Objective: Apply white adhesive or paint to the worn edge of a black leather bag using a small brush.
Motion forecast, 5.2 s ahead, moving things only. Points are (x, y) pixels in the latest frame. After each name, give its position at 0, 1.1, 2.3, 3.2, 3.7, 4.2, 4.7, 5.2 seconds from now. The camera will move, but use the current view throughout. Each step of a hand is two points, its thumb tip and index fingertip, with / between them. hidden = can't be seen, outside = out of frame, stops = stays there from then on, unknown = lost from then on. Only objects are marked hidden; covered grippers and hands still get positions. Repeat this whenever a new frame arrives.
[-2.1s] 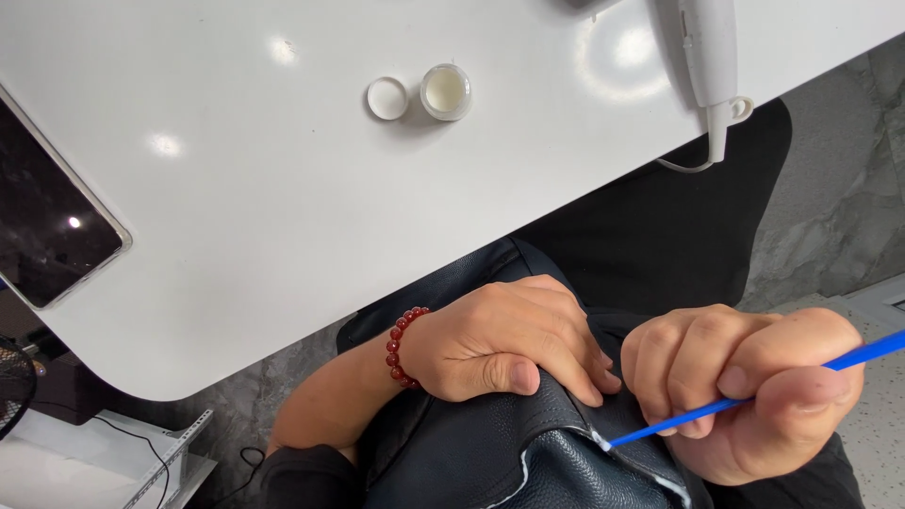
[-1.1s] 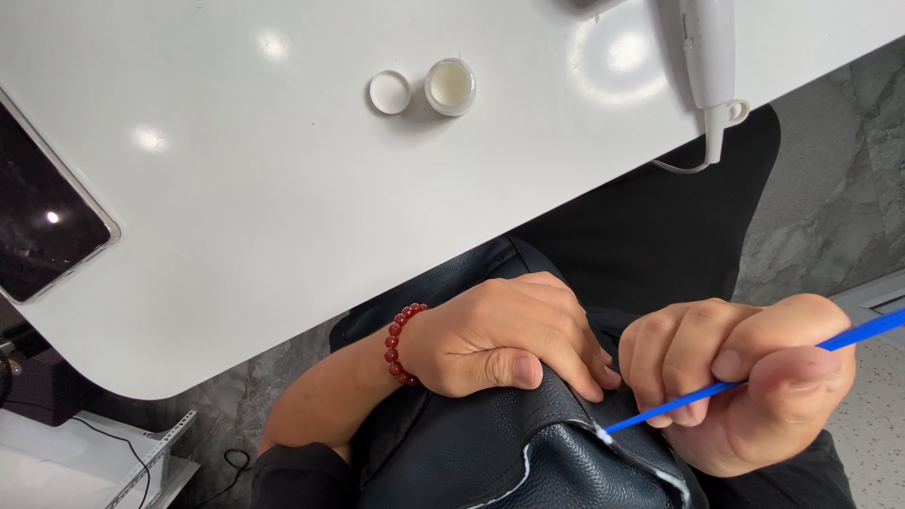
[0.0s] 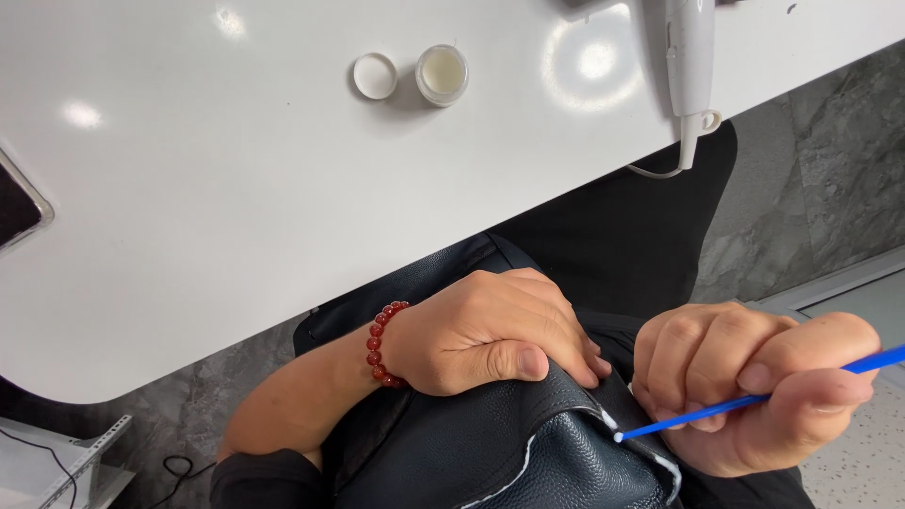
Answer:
thin blue paintbrush: (749, 402) (762, 411) (765, 426) (765, 423) (762, 416) (766, 404) (778, 417) (763, 399)
right hand: (866, 387)/(767, 371) (871, 406)/(775, 375) (896, 450)/(791, 402) (894, 449)/(790, 397) outside/(794, 390) (892, 400)/(784, 380) (888, 419)/(807, 392) (852, 383)/(773, 377)

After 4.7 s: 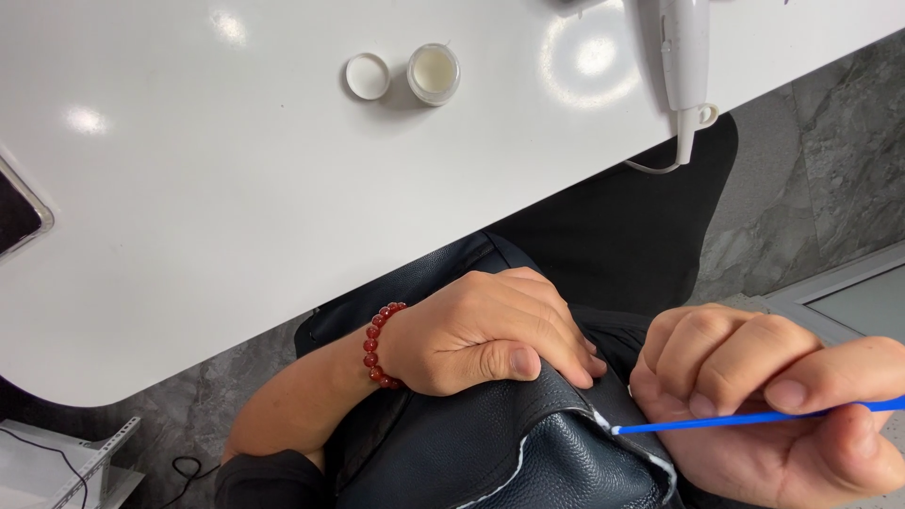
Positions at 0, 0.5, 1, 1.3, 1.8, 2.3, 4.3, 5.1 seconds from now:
thin blue paintbrush: (771, 417) (756, 399) (750, 404) (751, 402) (748, 402) (746, 400) (743, 392) (744, 383)
right hand: (881, 419)/(799, 392) (845, 382)/(766, 377) (830, 389)/(755, 384) (845, 386)/(759, 379) (844, 380)/(757, 377) (837, 379)/(758, 377) (822, 371)/(751, 372) (818, 353)/(750, 357)

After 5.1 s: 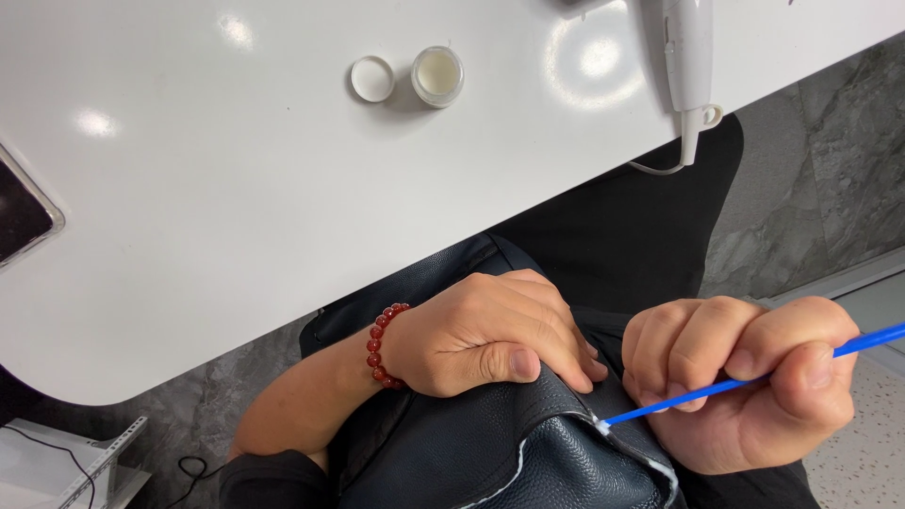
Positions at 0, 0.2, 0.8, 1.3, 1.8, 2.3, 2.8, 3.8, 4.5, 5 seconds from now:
thin blue paintbrush: (742, 382) (742, 378) (737, 370) (736, 371) (733, 368) (734, 365) (735, 364) (724, 376) (714, 384) (712, 377)
black leather bag: (474, 407) (474, 407) (480, 408) (481, 407) (482, 408) (483, 409) (483, 408) (497, 406) (505, 407) (511, 410)
right hand: (817, 352)/(748, 356) (815, 347)/(748, 355) (804, 330)/(736, 354) (800, 330)/(736, 356) (800, 325)/(734, 350) (801, 325)/(734, 346) (804, 324)/(734, 345) (779, 345)/(714, 367) (760, 351)/(704, 374) (763, 348)/(707, 373)

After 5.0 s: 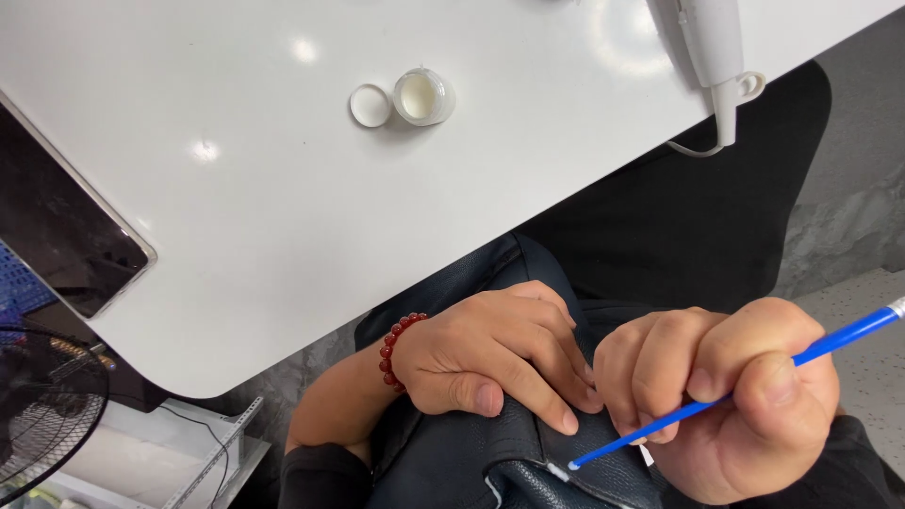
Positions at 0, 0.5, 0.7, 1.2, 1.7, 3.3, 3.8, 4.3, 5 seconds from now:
thin blue paintbrush: (721, 399) (692, 425) (684, 424) (683, 418) (682, 424) (690, 432) (689, 431) (689, 431) (658, 388)
black leather bag: (492, 427) (497, 427) (492, 428) (489, 429) (487, 431) (492, 430) (490, 430) (494, 431) (461, 434)
left hand: (499, 396)/(562, 424) (492, 403)/(557, 434) (492, 400)/(557, 432) (492, 403)/(554, 432) (492, 404)/(555, 435) (492, 401)/(551, 432) (490, 403)/(549, 434) (494, 403)/(553, 434) outside/(483, 421)
right hand: (782, 369)/(719, 393) (724, 395)/(682, 413) (718, 391)/(678, 410) (723, 393)/(676, 409) (722, 396)/(677, 415) (721, 394)/(682, 422) (718, 396)/(683, 420) (722, 397)/(684, 424) (739, 369)/(662, 367)

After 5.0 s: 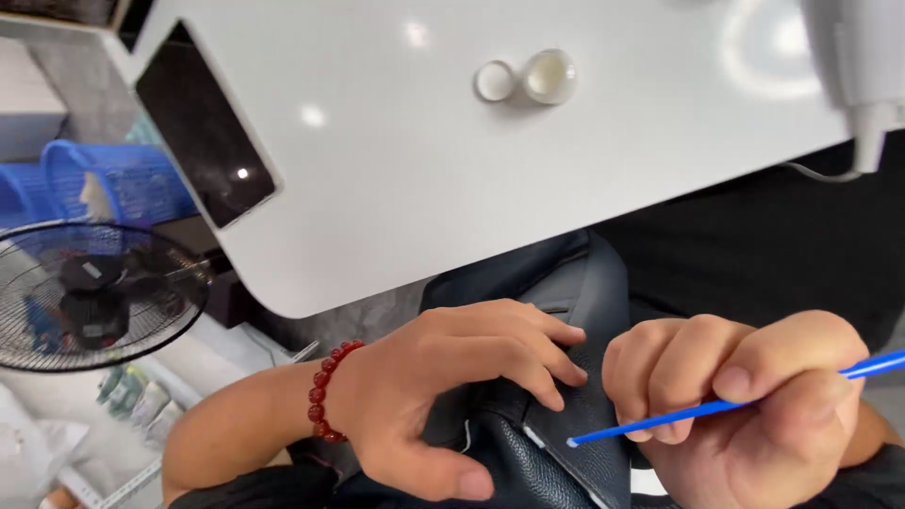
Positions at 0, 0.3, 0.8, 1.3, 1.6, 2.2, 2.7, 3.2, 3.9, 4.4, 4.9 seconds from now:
thin blue paintbrush: (738, 403) (660, 393) (643, 412) (628, 405) (656, 410) (575, 444) (553, 453) (559, 459) (565, 462) (581, 476) (567, 465)
black leather bag: (516, 396) (478, 398) (470, 400) (462, 400) (463, 405) (441, 416) (434, 414) stops
left hand: (475, 460)/(539, 391) (439, 461)/(473, 416) (448, 463)/(464, 436) (452, 462)/(464, 436) (448, 464)/(471, 439) (428, 465)/(435, 415) (429, 455)/(412, 408) (425, 452)/(416, 410) (430, 453)/(416, 414) (434, 456)/(412, 409) (432, 454)/(410, 409)
right hand: (848, 401)/(747, 383) (757, 357)/(672, 363) (725, 372)/(653, 380) (658, 360)/(622, 383) (736, 369)/(662, 377) (592, 469)/(592, 448) (565, 472)/(570, 460) (558, 478)/(568, 470) (570, 481)/(586, 470) (534, 470)/(539, 462) (590, 484)/(595, 467)

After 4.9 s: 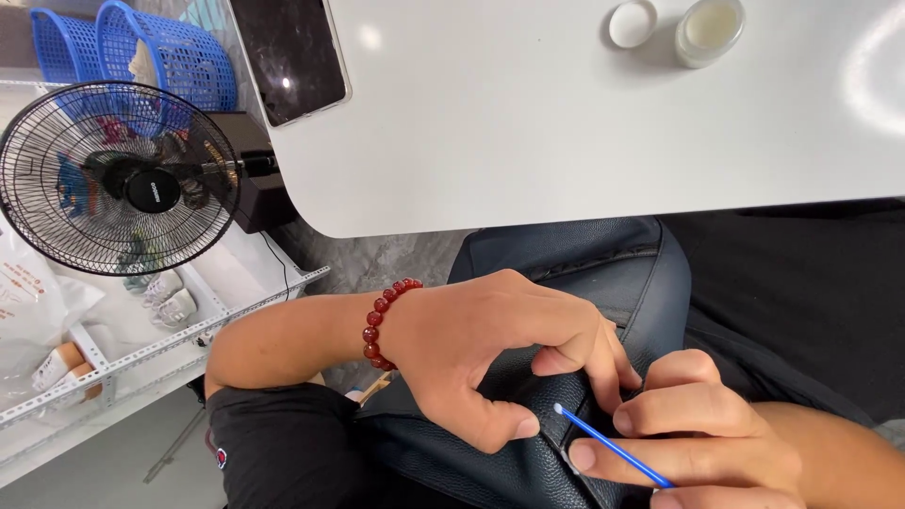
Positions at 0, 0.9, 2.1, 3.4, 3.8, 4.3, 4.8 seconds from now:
thin blue paintbrush: (648, 471) (844, 443) outside outside outside outside outside
black leather bag: (532, 385) (524, 416) (603, 430) (588, 408) (581, 410) (579, 398) (576, 396)
left hand: (524, 421)/(516, 370) (531, 404)/(523, 362) (667, 371)/(719, 385) (675, 383)/(742, 411) (685, 404)/(723, 395) (713, 400)/(708, 396) (733, 404)/(695, 394)
right hand: (676, 496)/(676, 480) outside/(766, 429) outside outside outside outside outside

